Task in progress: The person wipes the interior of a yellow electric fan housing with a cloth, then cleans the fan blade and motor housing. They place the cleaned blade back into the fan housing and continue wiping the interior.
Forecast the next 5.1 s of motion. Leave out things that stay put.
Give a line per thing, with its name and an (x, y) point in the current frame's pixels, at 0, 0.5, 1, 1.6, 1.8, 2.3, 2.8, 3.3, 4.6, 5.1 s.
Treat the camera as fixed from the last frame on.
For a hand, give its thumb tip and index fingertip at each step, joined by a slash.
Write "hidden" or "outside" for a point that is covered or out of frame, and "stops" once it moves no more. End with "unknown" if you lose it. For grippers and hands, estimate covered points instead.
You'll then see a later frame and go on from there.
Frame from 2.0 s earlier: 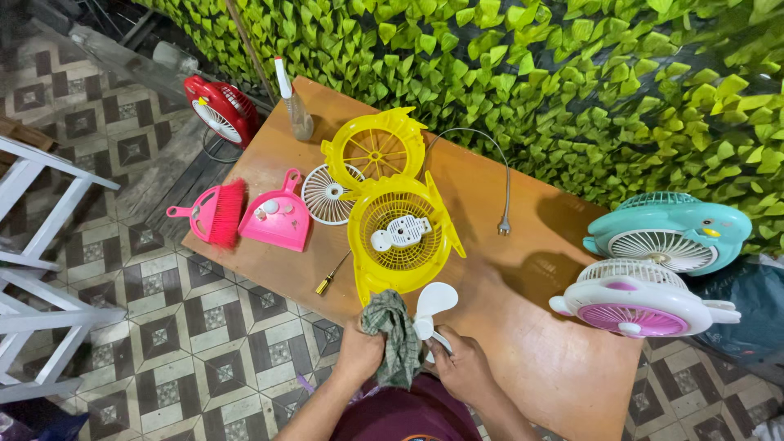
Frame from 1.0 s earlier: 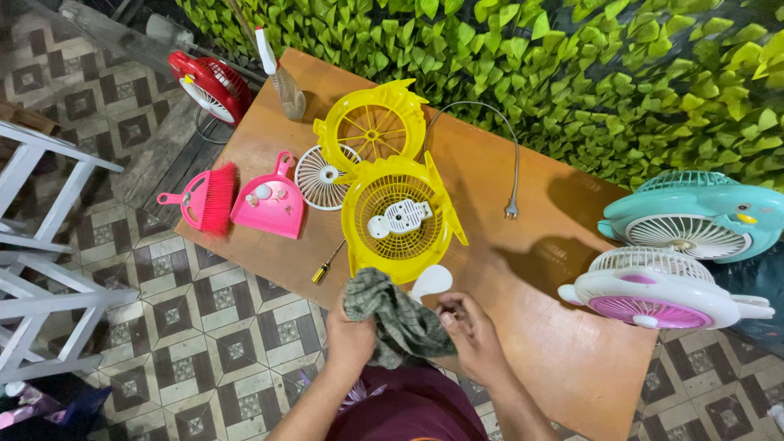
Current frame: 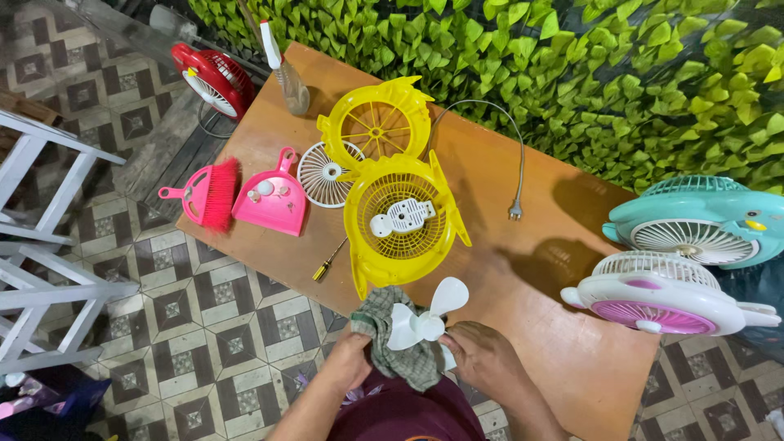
white three-blade fan propeller: (430, 326) (429, 316) (433, 333) (437, 317) (459, 304) (420, 286) (414, 277) (381, 307) (357, 284) (388, 316)
gray-green checked cloth: (394, 338) (388, 337) (395, 319) (385, 317) (387, 316) (365, 287) (367, 300) (396, 302) (445, 318) (420, 295)
left hand: (375, 328)/(387, 303) (385, 329)/(393, 320) (404, 313)/(406, 296) (389, 309)/(392, 293) (384, 311)/(392, 296) (367, 281)/(378, 278) (356, 280)/(363, 261) (369, 304)/(384, 298) (359, 284)/(359, 260) (373, 303)/(395, 304)
right hand: (447, 343)/(457, 345) (448, 323)/(449, 323) (441, 328)/(440, 352) (470, 293)/(461, 287) (488, 297)/(483, 290) (453, 293)/(442, 292) (445, 301)/(432, 296) (410, 317)/(403, 307) (461, 311)/(469, 294) (426, 286)/(437, 269)

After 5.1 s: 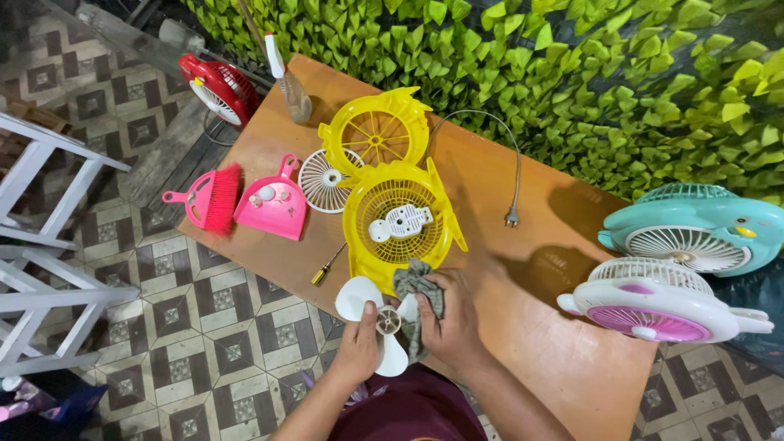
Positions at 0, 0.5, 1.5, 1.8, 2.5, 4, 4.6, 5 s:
white three-blade fan propeller: (386, 320) (378, 308) (367, 310) (361, 308) (348, 305) (325, 293) (321, 300) (350, 314)
gray-green checked cloth: (418, 298) (435, 274) (391, 262) (377, 321) (361, 290) (346, 334) (457, 344) (480, 328)
left hand: (371, 306)/(394, 308) (360, 297)/(386, 303) (385, 332)/(384, 318) (388, 351)/(390, 346) (311, 287)/(344, 281) (273, 290)/(315, 281) (276, 292)/(308, 283) (314, 298)/(345, 298)
right hand: (424, 289)/(435, 273) (429, 288)/(426, 262) (387, 291)/(372, 257) (367, 323)/(363, 301) (373, 315)/(350, 278) (369, 353)/(348, 308) (478, 319)/(492, 292) (462, 310)/(498, 275)

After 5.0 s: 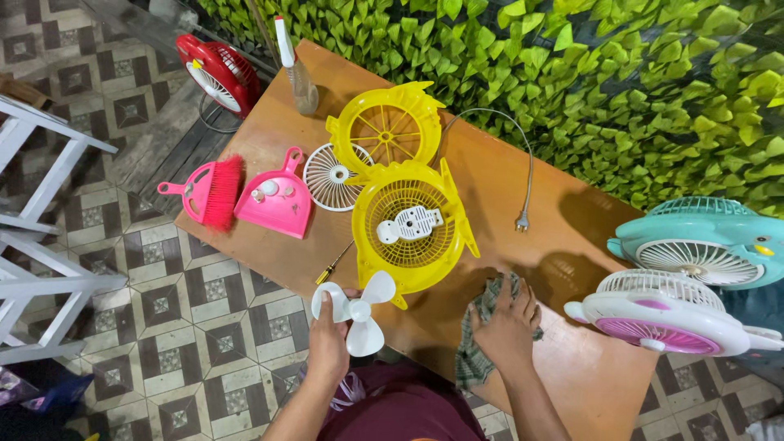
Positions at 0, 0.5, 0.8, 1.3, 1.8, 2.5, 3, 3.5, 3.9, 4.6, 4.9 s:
white three-blade fan propeller: (359, 310) (397, 317) (387, 324) (389, 296) (437, 224) (415, 221) (414, 222) (415, 221) (419, 221) (409, 218) (415, 220)
left hand: (323, 294)/(354, 293) (371, 295)/(392, 302) (361, 298)/(377, 305) (366, 277)/(380, 285) (355, 270)/(359, 269) (371, 294)/(373, 297) (371, 297)/(372, 291) (373, 297)/(373, 287) (374, 297)/(373, 285) (377, 300)/(383, 295) (373, 296)/(381, 292)
right hand: (472, 307)/(510, 273) (414, 323)/(414, 299) (429, 237)/(420, 219) (407, 287)/(405, 252) (436, 234)/(444, 213) (413, 231)/(416, 210) (413, 232)/(415, 211) (407, 230)/(422, 210) (404, 222)/(429, 231) (417, 212)/(427, 197) (441, 220)/(448, 224)

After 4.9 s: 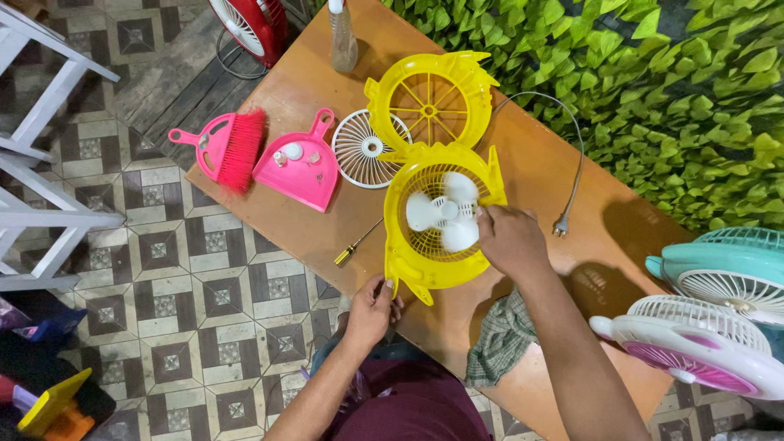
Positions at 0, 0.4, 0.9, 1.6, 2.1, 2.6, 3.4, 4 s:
left hand: (390, 283)/(398, 278) (378, 276)/(383, 270) (366, 274)/(366, 260) (364, 273)/(367, 263) (324, 280)/(333, 277) (327, 268)/(332, 266) (322, 212)/(326, 229) (366, 132)/(367, 138)
right hand: (480, 216)/(484, 220) (482, 210)/(487, 182) (474, 230)/(460, 198) (512, 285)/(503, 295) (486, 345)/(492, 322) (499, 339)/(511, 318) (512, 338)/(525, 317) (513, 338)/(525, 320)

